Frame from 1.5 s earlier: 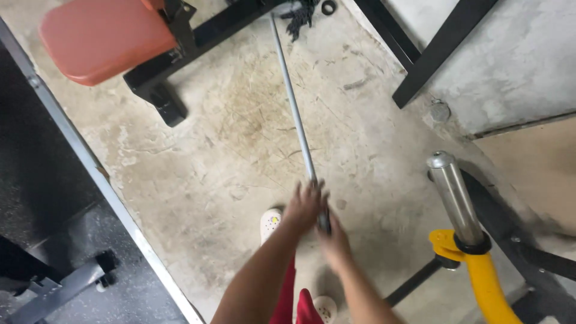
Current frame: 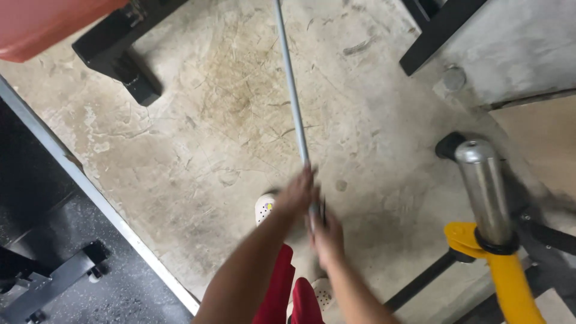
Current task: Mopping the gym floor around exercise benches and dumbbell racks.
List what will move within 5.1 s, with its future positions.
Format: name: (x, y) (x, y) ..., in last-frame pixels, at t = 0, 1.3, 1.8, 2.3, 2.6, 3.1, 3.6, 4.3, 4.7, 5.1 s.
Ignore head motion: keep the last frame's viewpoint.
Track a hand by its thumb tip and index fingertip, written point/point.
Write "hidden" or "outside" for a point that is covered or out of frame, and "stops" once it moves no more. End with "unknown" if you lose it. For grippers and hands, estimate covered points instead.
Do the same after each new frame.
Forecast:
grey string mop with long handle: (293, 95) (288, 93) (272, 122) (262, 119) (286, 200) (227, 161) (267, 196) (218, 172) (234, 198) (185, 169)
left hand: (317, 191)/(313, 174) (312, 187)/(316, 174) (317, 260)/(319, 246) (318, 233)/(315, 224) outside (305, 237)/(305, 229) outside/(361, 320) (314, 277)/(309, 254) (332, 304)/(331, 288) (255, 250)/(261, 233)
right hand: (311, 210)/(311, 210) (310, 195)/(308, 201) (315, 265)/(314, 271) (316, 260)/(315, 266) outside (303, 277)/(298, 258) outside/(374, 323) (317, 315)/(316, 283) outside/(338, 313) (254, 281)/(252, 274)

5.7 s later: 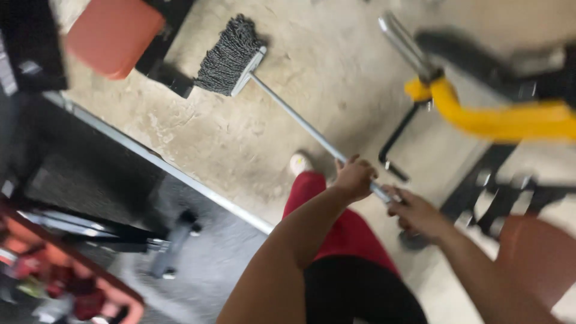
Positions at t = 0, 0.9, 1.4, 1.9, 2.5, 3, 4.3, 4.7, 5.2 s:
grey string mop with long handle: (301, 123) (316, 83) (306, 99) (293, 204) (295, 269) (320, 143) (284, 194) (292, 203) (243, 285)
left hand: (370, 187)/(373, 179) (329, 122)/(334, 120) (271, 129)/(287, 114) (286, 224)/(293, 230) (301, 232)/(309, 234) (319, 142)/(323, 139) (268, 203)/(283, 203) (297, 198)/(305, 191) (256, 266)/(260, 282)
right hand: (388, 206)/(382, 189) (342, 104)/(354, 103) (238, 143)/(250, 116) (261, 293)/(269, 288) (278, 236)/(291, 227) (303, 179)/(311, 177) (229, 288)/(243, 276) (257, 310)/(258, 290) outside

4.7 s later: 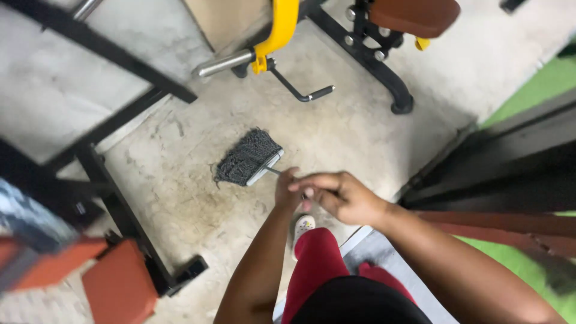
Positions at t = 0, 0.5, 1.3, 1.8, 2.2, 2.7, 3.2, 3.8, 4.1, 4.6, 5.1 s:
grey string mop with long handle: (275, 171) (336, 227) (305, 189) (250, 140) (271, 171) (342, 244) (287, 190) (247, 141) (276, 178) (350, 228) (324, 180)
left hand: (298, 178)/(295, 170) (342, 222)/(356, 220) (333, 220)/(344, 224) (283, 167)/(292, 168) (311, 201)/(320, 199) (365, 256)/(375, 256) (319, 228)/(328, 226) (277, 172)/(288, 171) (309, 206)/(321, 209) (386, 278)/(401, 291) (352, 229)/(365, 240)
right hand: (313, 195)/(294, 190) (388, 266)/(373, 261) (357, 259)/(361, 257) (276, 181)/(288, 180) (327, 231)/(327, 226) (411, 323)/(410, 312) (341, 273)/(344, 261) (284, 196)/(286, 191) (310, 201)/(310, 196) (353, 247)/(358, 258) (334, 208)/(335, 216)

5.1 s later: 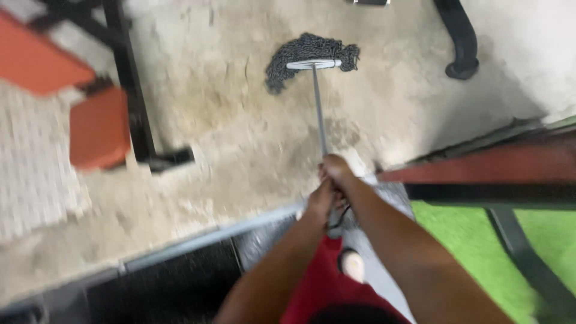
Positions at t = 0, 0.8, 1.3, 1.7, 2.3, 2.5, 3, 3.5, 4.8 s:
grey string mop with long handle: (320, 121) (280, 67) (293, 39) (301, 72) (314, 67) (294, 88) (289, 88) (328, 83) (341, 77)
left hand: (327, 178)/(336, 193) (278, 119)/(284, 126) (299, 98)/(304, 106) (293, 131)/(300, 146) (313, 70)/(317, 83) (292, 122)/(298, 133) (280, 120)/(285, 136) (330, 102)/(337, 116) (337, 103)/(342, 116)
right hand: (323, 160)/(320, 168) (285, 104)/(278, 110) (299, 88)/(297, 97) (299, 111)/(295, 119) (311, 75)/(306, 81) (297, 101)/(302, 96) (283, 102)/(294, 96) (326, 95)/(332, 90) (336, 95)/(347, 87)

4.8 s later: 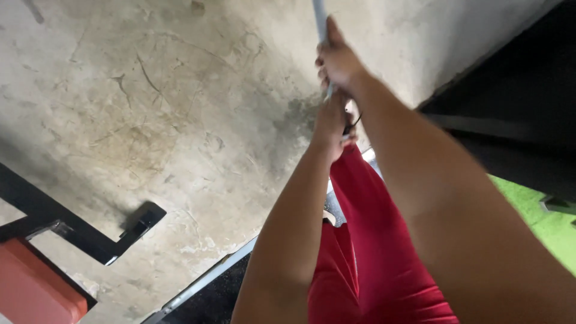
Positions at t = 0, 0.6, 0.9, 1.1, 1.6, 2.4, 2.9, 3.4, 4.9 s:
grey string mop with long handle: (320, 18) (303, 72) (313, 4) outside (286, 97) outside (262, 154) (253, 182) (208, 205)
left hand: (337, 88)/(353, 104) (320, 222)/(332, 236) (328, 124)/(344, 142) (336, 80)/(351, 95) (286, 239)/(296, 255) (333, 105)/(345, 130) unknown
right hand: (320, 52)/(330, 21) (309, 178)/(322, 148) (317, 87)/(330, 58) (320, 43)/(332, 16) (280, 196)/(278, 200) (318, 69)/(320, 71) (210, 293)/(213, 289) (188, 277)/(189, 283) (125, 304)/(124, 302)

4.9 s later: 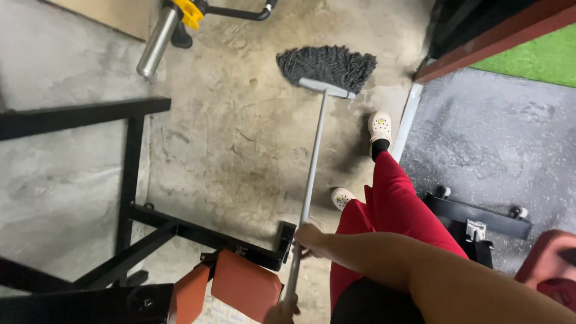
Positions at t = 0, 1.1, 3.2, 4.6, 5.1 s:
grey string mop with long handle: (313, 167) (386, 27) outside outside outside
right hand: (296, 238)/(296, 239) (367, 97)/(372, 90) unknown

